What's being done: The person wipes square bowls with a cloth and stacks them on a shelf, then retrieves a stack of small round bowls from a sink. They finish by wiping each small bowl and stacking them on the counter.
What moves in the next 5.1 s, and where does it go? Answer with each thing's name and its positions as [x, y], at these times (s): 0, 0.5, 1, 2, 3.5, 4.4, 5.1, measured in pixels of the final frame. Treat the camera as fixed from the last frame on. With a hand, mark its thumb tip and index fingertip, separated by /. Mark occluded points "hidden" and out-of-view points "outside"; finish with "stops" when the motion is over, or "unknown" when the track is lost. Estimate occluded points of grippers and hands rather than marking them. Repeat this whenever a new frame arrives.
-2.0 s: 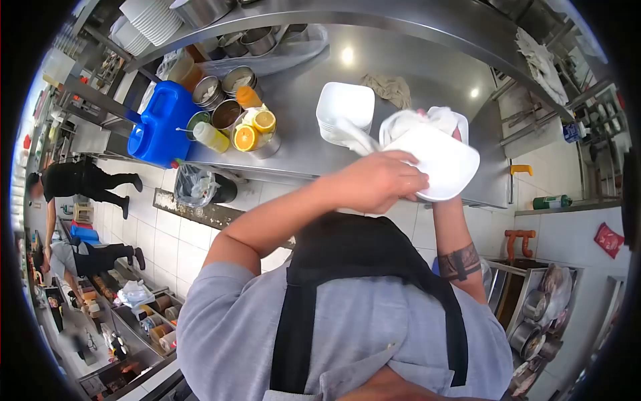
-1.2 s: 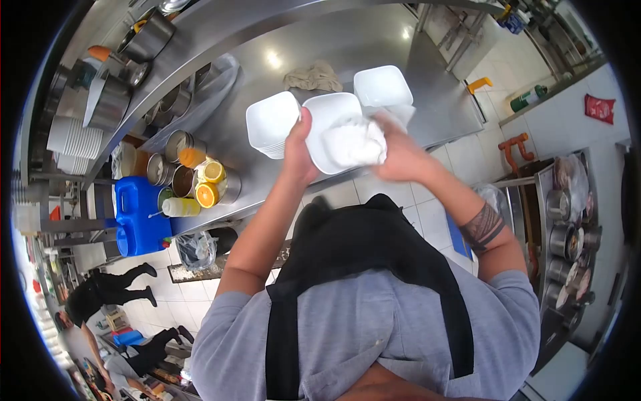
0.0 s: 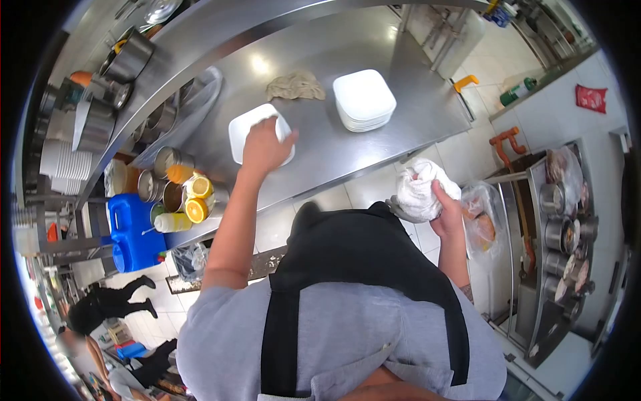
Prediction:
white cloth: [422, 189] [320, 141] [336, 130] [427, 162] [322, 88] [347, 117] [438, 179]
white square bowl: [256, 132] [264, 135] [297, 137] [349, 95] [367, 96] [367, 96] hidden
white square bowl: hidden hidden [252, 139] [252, 139] [329, 131] [325, 124] [355, 92]
left hand: [295, 133]/[275, 117] [269, 149]/[264, 143] [273, 154]/[265, 126] [322, 86]/[333, 99] [321, 177]/[327, 156] [299, 107]/[330, 98] [332, 89]/[337, 93]
right hand: [436, 181]/[424, 170] [317, 165]/[311, 151] [324, 134]/[312, 126] [454, 159]/[435, 141] [338, 89]/[316, 86] [346, 142]/[337, 120] [451, 175]/[448, 158]

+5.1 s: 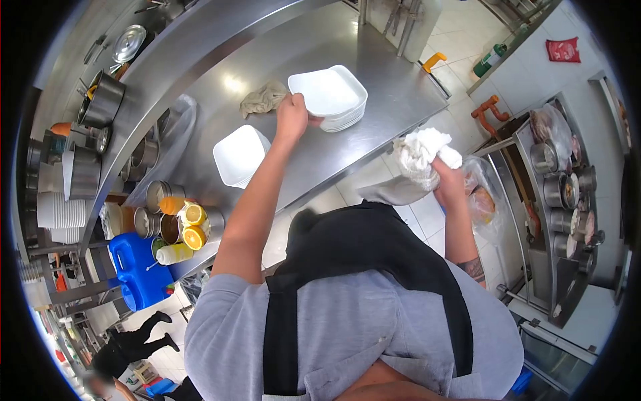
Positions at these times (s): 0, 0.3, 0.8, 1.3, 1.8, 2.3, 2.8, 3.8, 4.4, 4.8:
white cloth: [421, 162] [423, 165] [395, 159] [286, 100] [288, 114] [298, 139] [415, 162] [367, 145] [305, 170] [270, 114]
white square bowl: [322, 93] [337, 91] [334, 93] [334, 93] [334, 93] [334, 93] [334, 93] hidden hidden hidden
white square bowl: [239, 155] [239, 155] [239, 153] [273, 140] [265, 154] [277, 151] [312, 97] [328, 94] stops
white square bowl: hidden hidden hidden [236, 159] [236, 159] [236, 159] [236, 159] [236, 156] [274, 140] [253, 133]
left hand: [299, 96]/[306, 98] [317, 99]/[310, 99] [258, 177]/[255, 169] [282, 166]/[277, 159] [246, 161]/[254, 126] [254, 144]/[280, 120] [291, 100]/[294, 95] [251, 170]/[250, 170] [265, 168]/[272, 161] [236, 121]/[247, 104]
right hand: [433, 155]/[426, 139] [429, 168]/[425, 155] [408, 150]/[396, 137] [285, 124]/[279, 109] [287, 139]/[288, 124] [310, 162]/[295, 143] [436, 146]/[421, 133] [379, 137]/[362, 128] [305, 115]/[289, 118] [262, 151]/[250, 133]

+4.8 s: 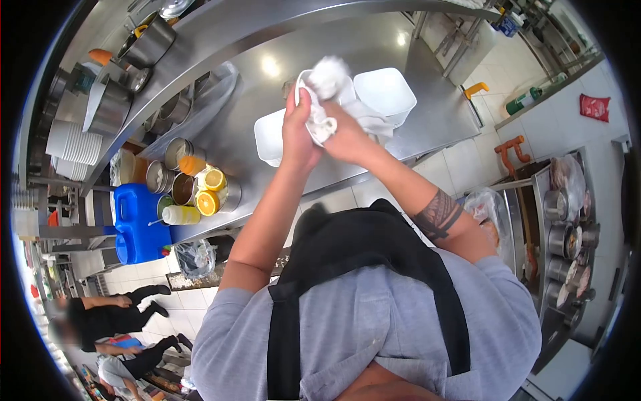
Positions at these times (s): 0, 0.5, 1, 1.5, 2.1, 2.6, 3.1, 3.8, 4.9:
white cloth: [330, 95] [369, 135] [458, 188] [419, 169] [358, 130] [328, 129] [402, 156] [432, 197] [363, 162]
white square bowl: [314, 107] [353, 107] [389, 89] [386, 90] [386, 90] [386, 90] [386, 90] hidden hidden
white square bowl: [273, 135] [273, 135] [273, 135] [281, 131] [343, 135] [321, 106] [359, 102] [389, 87] [389, 87]
left hand: [299, 91]/[310, 79] [329, 88]/[343, 86] [375, 91]/[359, 110] [295, 157]/[285, 152] [315, 166]/[328, 149] [299, 95]/[307, 86] [330, 87]/[341, 86] [317, 138]/[298, 124] [291, 157]/[282, 150]
right hand: [314, 128]/[306, 108] [379, 147]/[369, 127] [476, 182]/[466, 164] [436, 155]/[417, 146] [359, 101]/[338, 99] [324, 143]/[314, 126] [406, 166]/[397, 154] [436, 197]/[432, 184] [369, 152]/[358, 139]

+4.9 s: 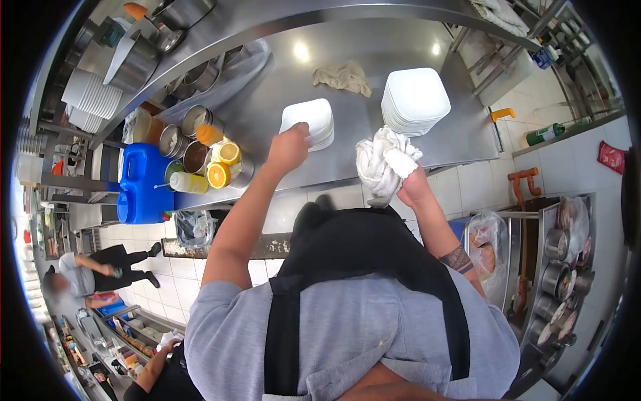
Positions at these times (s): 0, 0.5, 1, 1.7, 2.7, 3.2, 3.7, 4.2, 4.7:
white cloth: [385, 163] [383, 80] [372, 107] [396, 156] [443, 187] [372, 150] [390, 91] [372, 111] [432, 83]
white square bowl: [306, 119] [372, 124] [357, 125] [381, 111] [422, 93] stops
white square bowl: hidden [307, 120] [307, 120] [307, 120] [307, 120] [308, 118] [382, 124] [352, 129] [353, 126]
left hand: [312, 145]/[304, 136] [368, 174]/[376, 160] [325, 104]/[347, 91] [355, 84]/[382, 96] [320, 148]/[318, 127] [326, 137]/[319, 130] [377, 166]/[377, 147] [335, 115]/[340, 103] [326, 103]/[346, 104]
right hand: [392, 155]/[384, 140] [401, 78]/[372, 74] [375, 118]/[384, 87] [390, 160]/[378, 145] [461, 171]/[454, 161] [381, 132]/[374, 124] [408, 93]/[392, 82] [376, 119]/[383, 93] [409, 91]/[423, 77]

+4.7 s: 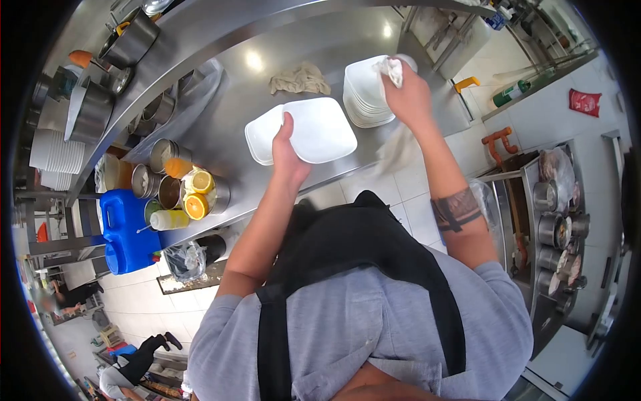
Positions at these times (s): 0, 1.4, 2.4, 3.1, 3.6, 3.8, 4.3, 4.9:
white cloth: [391, 70] [485, 184] [377, 67] [360, 92] [318, 115] [331, 105] [437, 95] [434, 157]
white square bowl: [319, 130] [383, 77] [383, 77] [383, 77] [383, 77] [383, 77] [383, 77] hidden
white square bowl: [263, 136] [263, 136] [271, 132] [341, 124] [297, 102] [315, 121] [374, 123] [388, 77]
left hand: [286, 113]/[307, 109] [348, 87]/[323, 113] [279, 158]/[278, 154] [306, 148]/[315, 133] [268, 93]/[295, 86] [280, 98]/[308, 92] [337, 97]/[347, 114] [366, 66]/[347, 96]
right hand: [369, 83]/[380, 65] [512, 190]/[499, 158] [387, 69]/[391, 58] [360, 94]/[337, 100] [302, 134]/[290, 115] [335, 127]/[319, 109] [416, 108]/[401, 90] [457, 146]/[435, 132]

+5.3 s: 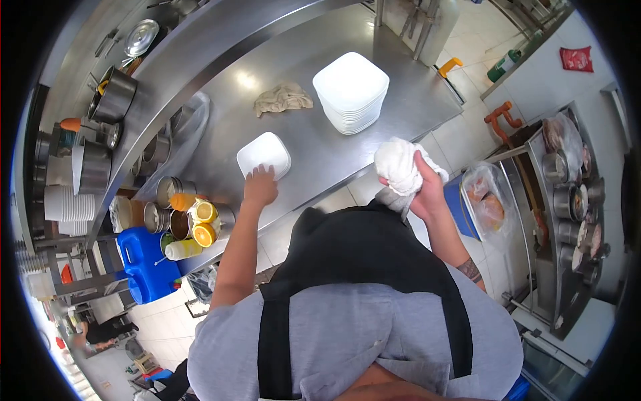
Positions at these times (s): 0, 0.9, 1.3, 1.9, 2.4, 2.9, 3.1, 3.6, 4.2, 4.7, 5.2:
white cloth: [403, 168] [323, 129] [298, 149] [388, 174] [389, 199] [350, 180] [319, 157] [315, 129] [283, 132] [413, 167] [391, 187]
white square bowl: [262, 156] [278, 138] [274, 136] [332, 81] [351, 80] [351, 80] [351, 80] [351, 80] [351, 80] [351, 80] hidden
white square bowl: hidden hidden hidden [265, 165] [265, 165] [256, 165] [249, 169] [254, 157] [266, 147] [330, 83] [349, 77]
left hand: [280, 180]/[269, 163] [245, 165]/[231, 128] [243, 131]/[251, 115] [317, 56]/[310, 70] [322, 54]/[306, 61] [267, 186]/[267, 183] [273, 178]/[267, 176] [250, 165]/[234, 138] [247, 130]/[264, 120] [300, 67]/[307, 81] [327, 83]/[309, 99]
right hand: [420, 149]/[396, 144] [299, 133]/[293, 135] [301, 160]/[285, 143] [395, 166]/[386, 155] [386, 196]/[382, 187] [350, 172]/[345, 169] [311, 167]/[310, 156] [300, 133]/[294, 131] [292, 154]/[276, 135] [424, 176]/[421, 158] [404, 190]/[395, 176]

